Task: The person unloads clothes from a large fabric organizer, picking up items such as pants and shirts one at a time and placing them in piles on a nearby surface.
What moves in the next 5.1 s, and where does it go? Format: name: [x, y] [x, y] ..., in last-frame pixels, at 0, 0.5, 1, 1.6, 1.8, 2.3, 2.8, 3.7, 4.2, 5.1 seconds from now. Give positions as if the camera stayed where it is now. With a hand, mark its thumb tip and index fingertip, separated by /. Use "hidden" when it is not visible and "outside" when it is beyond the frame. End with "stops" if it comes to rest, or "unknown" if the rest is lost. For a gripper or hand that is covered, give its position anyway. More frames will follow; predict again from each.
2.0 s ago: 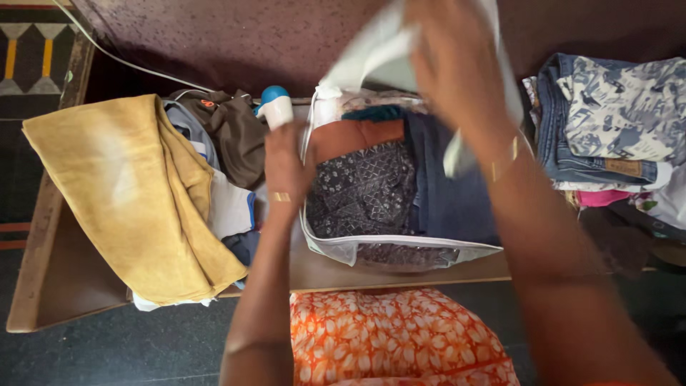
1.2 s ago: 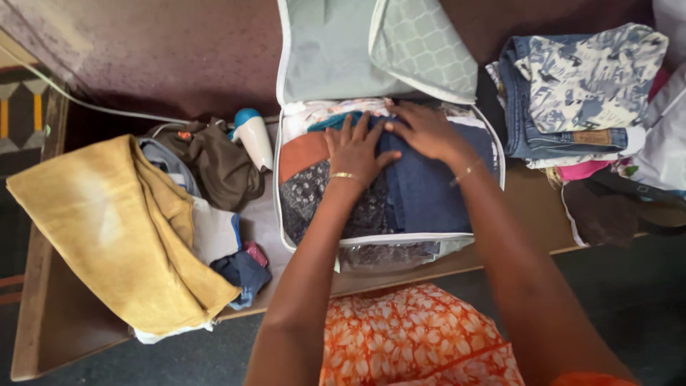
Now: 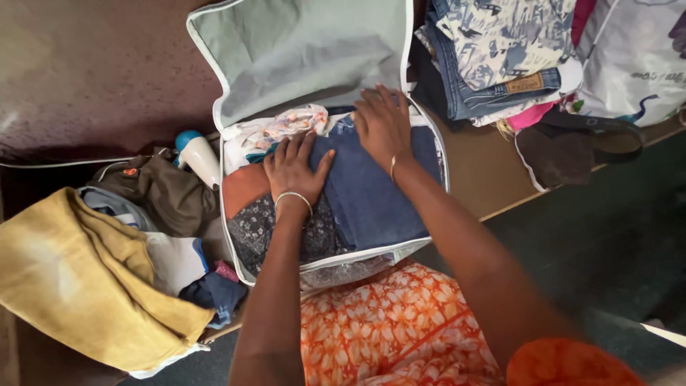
gray fabric organizer: [330, 177] [330, 177] [330, 194] [326, 194] [325, 193] [330, 176] [312, 160] [312, 160] [312, 160] [296, 227]
blue and white printed shirt: [512, 34] [512, 34] [512, 34] [512, 34] [512, 34] [512, 34] [512, 34] [491, 2] outside [313, 165]
left hand: [333, 154]/[311, 131] [332, 160]/[310, 138] [381, 250]/[364, 228] [367, 303]/[370, 291] [368, 297]/[366, 286] [285, 286]/[278, 282] [281, 286]/[272, 278] [395, 177]/[384, 135] [397, 177]/[385, 133] [378, 236]/[369, 207]
right hand: [356, 114]/[358, 104] [355, 167]/[363, 140] [360, 167]/[366, 137] [373, 222]/[354, 200] [380, 248]/[360, 198] [311, 240]/[272, 223] [316, 254]/[275, 217] [503, 36]/[498, 43] [513, 3]/[510, 5] [389, 154]/[367, 96]

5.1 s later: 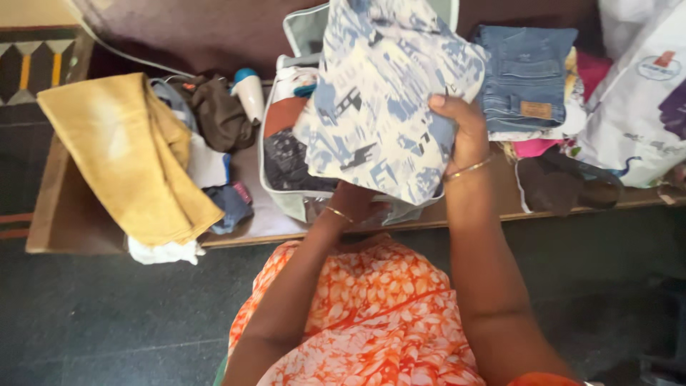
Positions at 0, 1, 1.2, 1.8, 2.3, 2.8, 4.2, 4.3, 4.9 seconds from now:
gray fabric organizer: [322, 182] [349, 137] [349, 131] [351, 136] [352, 137] [355, 128] stops
blue and white printed shirt: [388, 99] [324, 146] [321, 149] [324, 155] [325, 155] [401, 141] [486, 177] stops
left hand: [387, 209]/[386, 183] [313, 218]/[309, 212] [310, 215]/[308, 212] [311, 213]/[304, 213] [310, 217]/[305, 211] [367, 207]/[369, 179] [388, 213]/[387, 174] [389, 216]/[386, 176] [390, 208]/[386, 176]
right hand: [440, 107]/[433, 72] [362, 134]/[383, 100] [305, 157]/[303, 105] [316, 200]/[291, 140] [356, 160]/[383, 143] [424, 155]/[439, 137] [418, 141]/[429, 113] [416, 146]/[424, 112] [418, 181]/[430, 149]

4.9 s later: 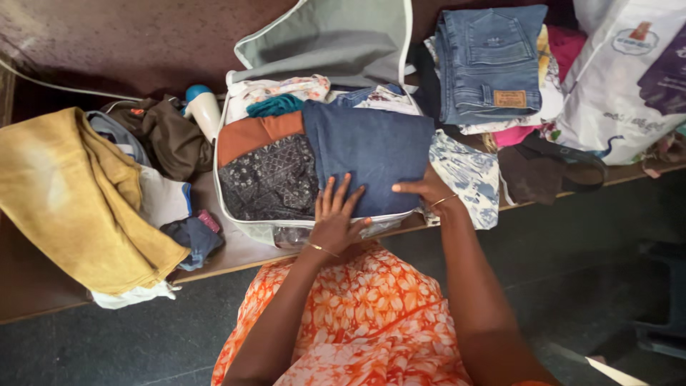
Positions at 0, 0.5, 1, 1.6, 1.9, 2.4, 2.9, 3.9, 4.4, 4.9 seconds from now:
folded navy pants: [370, 159] [355, 161] [404, 158] [524, 42] [502, 41] [509, 56] stops
white and maroon patterned garment: [386, 101] [386, 101] [386, 101] [386, 101] [386, 101] [392, 134] [399, 130] [415, 155] [528, 153] [462, 181]
left hand: [371, 222]/[362, 187] [343, 193]/[280, 165] [361, 184]/[339, 167] [400, 169]/[387, 138] [378, 191]/[373, 171] [379, 214]/[376, 192] [395, 249]/[384, 220] [400, 175]/[381, 157] [408, 193]/[389, 170] [385, 191]/[377, 181]
right hand: [396, 190]/[405, 150] [385, 207]/[398, 182] [437, 217]/[438, 166] [558, 47]/[567, 20] [507, 75]/[530, 48] [374, 194]/[380, 143] [407, 166]/[411, 139] [452, 147]/[446, 135] [531, 162]/[562, 119] [444, 225]/[440, 194]

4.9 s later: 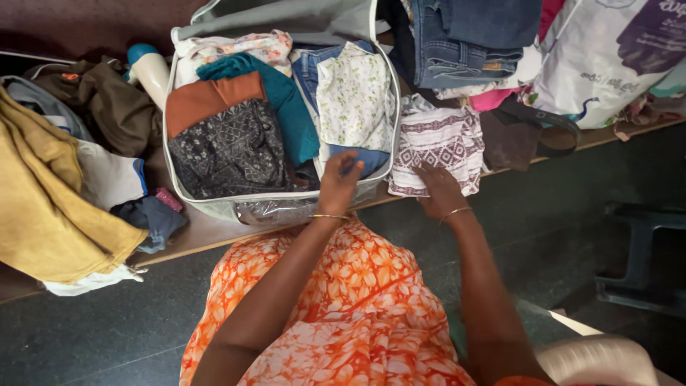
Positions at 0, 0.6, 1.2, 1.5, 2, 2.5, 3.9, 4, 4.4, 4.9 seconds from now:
white and maroon patterned garment: [437, 150] [444, 199] stops
white and green floral garment: [355, 99] [355, 100] [356, 109] [365, 118] [464, 101] [441, 153] stops
folded blue and white denim shorts bundle: [313, 91] [313, 91] [313, 91] [313, 91] [313, 91] [313, 91] [346, 110] [347, 115] [351, 99] [348, 87]
left hand: [361, 164]/[353, 153] [369, 176]/[365, 167] [368, 169]/[354, 156] [363, 171]/[351, 151] [359, 168]/[348, 148] [354, 167]/[343, 157] [348, 180]/[329, 171] [346, 176]/[329, 168] [344, 167]/[342, 171] [368, 137]/[367, 141]
right hand: [422, 198]/[418, 166] [357, 153]/[352, 113] [375, 152]/[360, 119] [377, 149]/[387, 127] [473, 131]/[485, 112] [448, 163]/[467, 151] [375, 167]/[372, 142] [371, 169]/[359, 149] [387, 148]/[385, 132] [363, 151]/[376, 144]

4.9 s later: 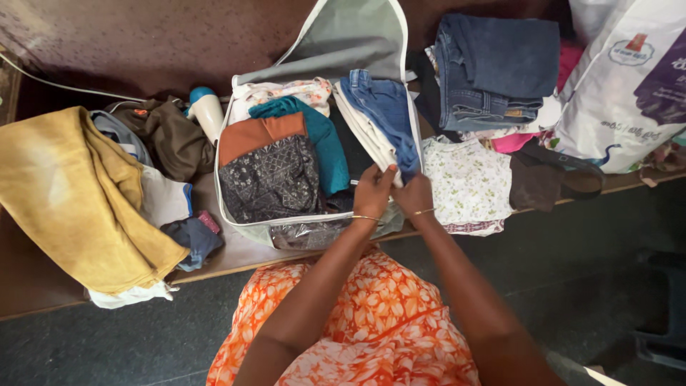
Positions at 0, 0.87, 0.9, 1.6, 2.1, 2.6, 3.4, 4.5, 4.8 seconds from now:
folded blue and white denim shorts bundle: [377, 123] [359, 231] [358, 234] [389, 207] [466, 78] [514, 63] [518, 76] stops
folded black pants: [352, 155] [352, 155] [352, 155] [352, 155] [352, 155] [352, 155] [358, 167] [407, 194] [400, 210]
left hand: [393, 168]/[390, 172] [346, 212]/[367, 200] [344, 216]/[366, 205] [359, 204]/[381, 199] [355, 185]/[371, 184] [353, 196]/[364, 196] [391, 255]/[386, 234] [381, 249]/[369, 218] [369, 211]/[371, 201]
right hand: [386, 182]/[398, 176] [349, 283]/[349, 254] [349, 289]/[348, 258] [416, 225]/[396, 214] [480, 128]/[476, 117] [505, 79]/[531, 49] [369, 170]/[375, 143] [429, 169]/[431, 144] [447, 183]/[442, 141]

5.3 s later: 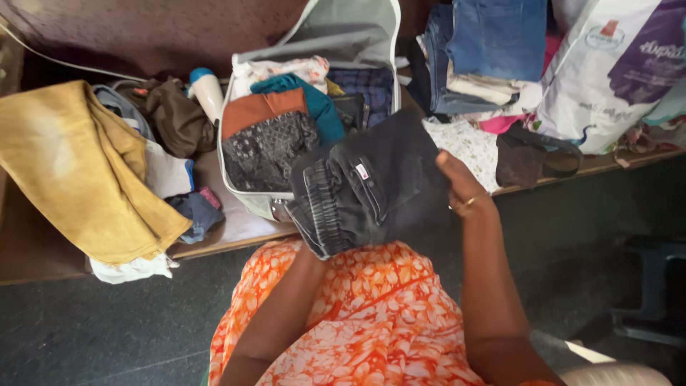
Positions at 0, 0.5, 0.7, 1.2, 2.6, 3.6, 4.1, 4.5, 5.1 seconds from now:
folded black pants: [370, 184] [427, 151] [427, 112] [343, 196] [370, 213] [488, 145] [528, 50] [524, 8] [509, 35]
left hand: [335, 174]/[359, 169] [326, 178]/[357, 175] [328, 173]/[354, 164] [312, 193]/[342, 182] [358, 196]/[386, 198] [410, 201]/[404, 194] [452, 117]/[453, 117] [498, 99]/[490, 96] [338, 160]/[328, 139]
right hand: [441, 157]/[428, 154] [459, 138]/[464, 116] [429, 138]/[449, 106] [337, 252]/[339, 213] [412, 168]/[432, 149] [546, 127]/[555, 111] outside [485, 21]/outside [431, 94]/[444, 77]

